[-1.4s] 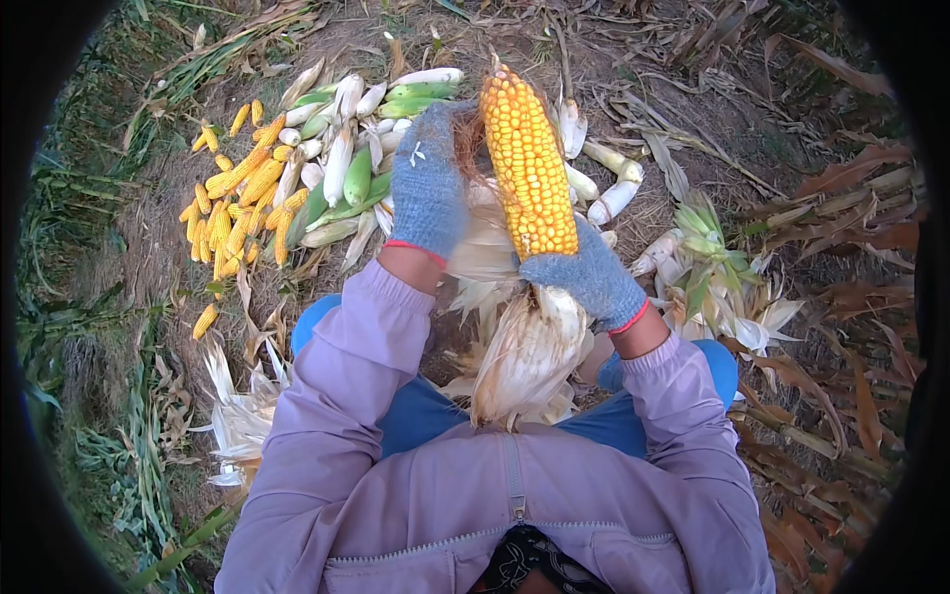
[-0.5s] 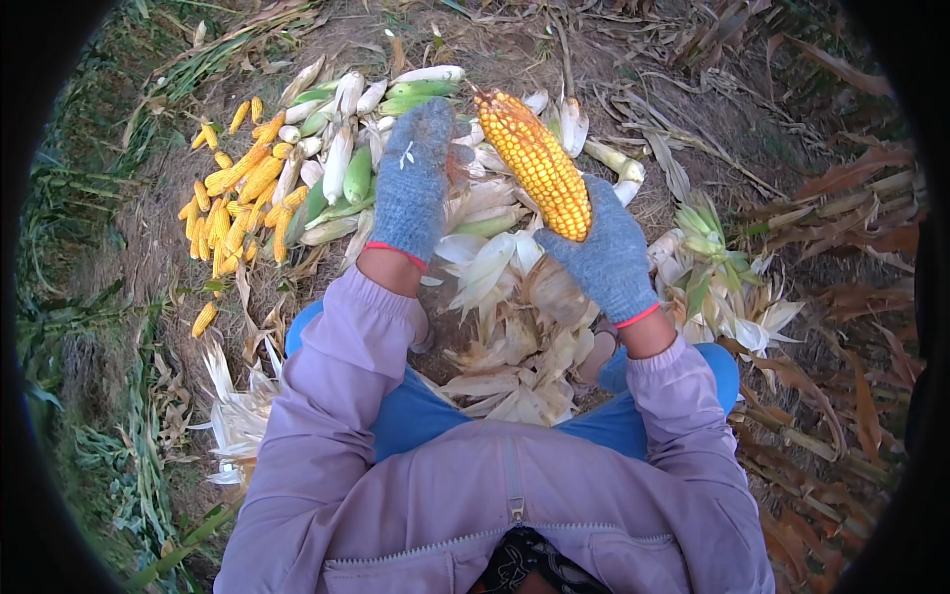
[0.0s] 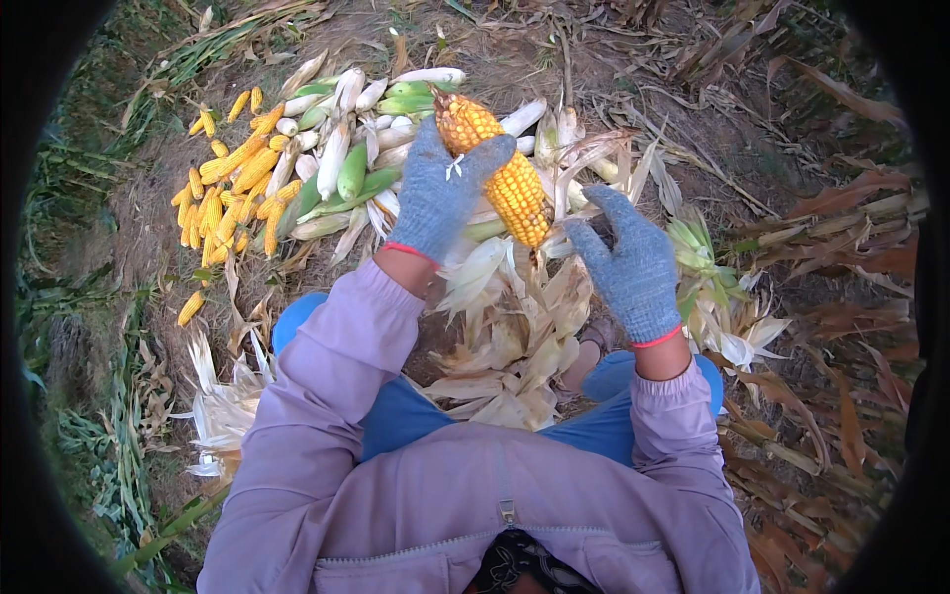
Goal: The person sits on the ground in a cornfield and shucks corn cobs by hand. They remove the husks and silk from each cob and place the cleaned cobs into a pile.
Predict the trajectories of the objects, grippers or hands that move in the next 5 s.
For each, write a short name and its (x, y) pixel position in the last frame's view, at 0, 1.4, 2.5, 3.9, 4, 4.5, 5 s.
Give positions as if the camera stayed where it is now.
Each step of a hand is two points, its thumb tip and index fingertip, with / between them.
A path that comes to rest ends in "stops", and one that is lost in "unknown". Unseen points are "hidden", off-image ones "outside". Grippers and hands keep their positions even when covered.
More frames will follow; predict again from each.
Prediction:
large yellow corn cob: (496, 169) (514, 197) (522, 196) (526, 197) (524, 201) (543, 181) (576, 166)
left hand: (507, 142)/(487, 122) (472, 133)/(483, 120) (507, 155)/(502, 147) (498, 150)/(497, 139) (494, 148)/(489, 142) (551, 247)/(551, 233) (509, 255)/(494, 229)
right hand: (569, 233)/(589, 196) (504, 284)/(523, 212) (534, 252)/(563, 189) (532, 260)/(566, 197) (534, 260)/(567, 197) (552, 241)/(580, 192) (564, 231)/(600, 185)

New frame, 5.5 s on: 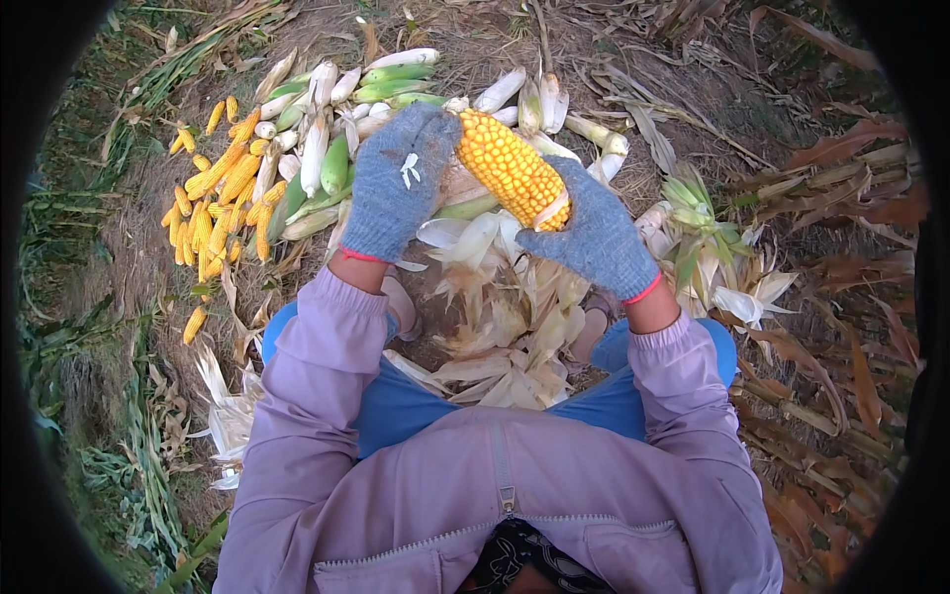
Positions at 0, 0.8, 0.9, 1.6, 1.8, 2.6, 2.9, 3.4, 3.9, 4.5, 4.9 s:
large yellow corn cob: (509, 166) (484, 222) (501, 225) (471, 132) (485, 136) (554, 209) (553, 214) (565, 219) (596, 227) (475, 203) (538, 211)
bunch of dry pale corn husk: hidden (629, 142) (620, 126) (492, 38) (535, 48) (600, 86) (612, 83) (640, 84) (659, 85) (645, 150) (710, 259)
left hand: (444, 142)/(447, 123) (475, 194)/(470, 152) (507, 250)/(498, 188) (486, 181)/(435, 139) (489, 187)/(448, 128) (543, 273)/(536, 210) (549, 279)/(547, 214) (572, 268)/(566, 233) (605, 275)/(600, 253) (492, 199)/(513, 219) (549, 260)/(540, 234)
right hand: (527, 237)/(542, 161) (553, 217)/(525, 187) (549, 213)/(518, 188) (616, 154)/(620, 125) (569, 165)/(561, 154) (628, 129)/(603, 123) (642, 110)/(613, 108) (656, 113)/(632, 111) (679, 113)/(653, 115) (679, 156)/(660, 144) (704, 174)/(677, 152)

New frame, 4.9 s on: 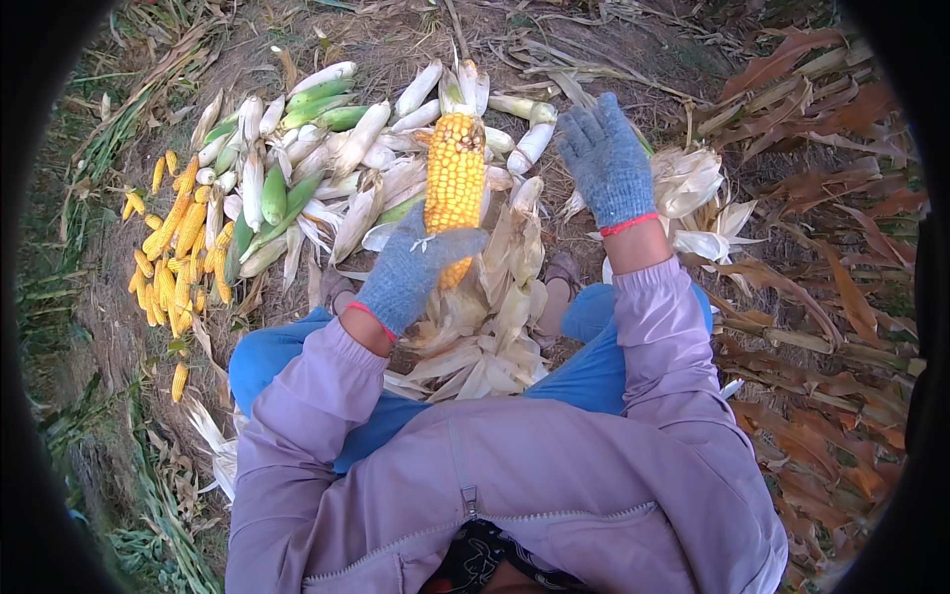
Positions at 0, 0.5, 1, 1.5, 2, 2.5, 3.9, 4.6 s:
large yellow corn cob: (454, 193) (480, 173) (509, 151) (496, 144) (506, 189) (116, 259) hidden hidden
corn ear in pale husk: (358, 220) (358, 220) (358, 220) (358, 220) (358, 220) (358, 220) (363, 227) (334, 135)
left hand: (470, 238)/(462, 215) (459, 223)/(453, 200) (464, 224)/(457, 209) (480, 232)/(464, 209) (462, 331)/(475, 301) (439, 269)/(435, 234) (179, 176)/(210, 151) (161, 190)/(186, 167)
right hand: (618, 117)/(590, 102) (491, 151)/(460, 143) (547, 116)/(503, 112) (514, 130)/(486, 127) (536, 149)/(525, 159) (347, 220)/(338, 165) (378, 202)/(388, 193) (392, 120)/(387, 111)

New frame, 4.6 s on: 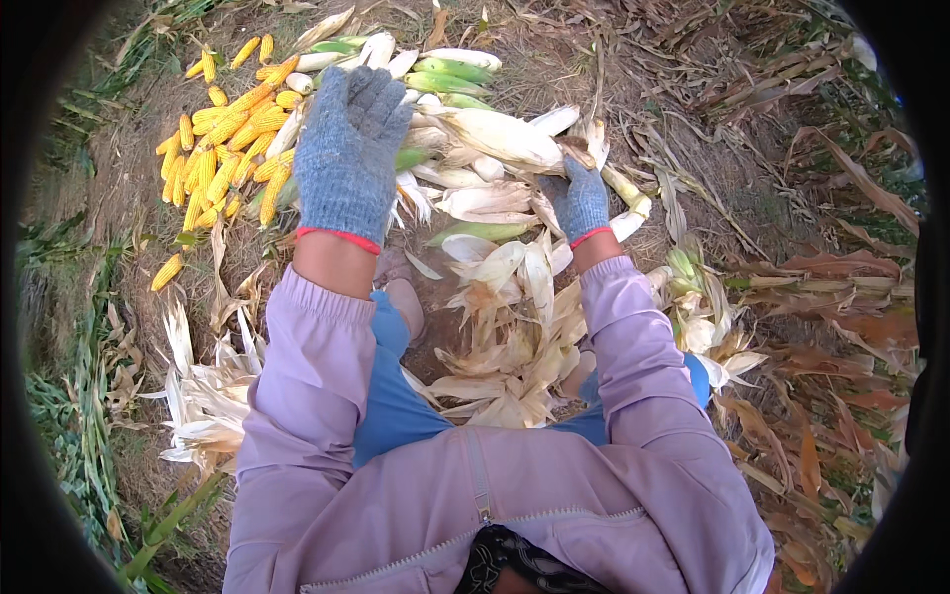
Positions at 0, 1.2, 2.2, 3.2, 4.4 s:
corn ear in pale husk: (505, 138) (601, 194) (593, 199) (574, 193) (590, 190)
left hand: (336, 77)/(372, 72) (548, 124)/(542, 104) (532, 127)/(540, 108) (537, 122)/(550, 114) (543, 165)/(548, 129)
right hand: (562, 160)/(558, 147) (642, 274)/(621, 243) (619, 280)/(620, 240) (605, 287)/(641, 234) (615, 264)/(656, 222)

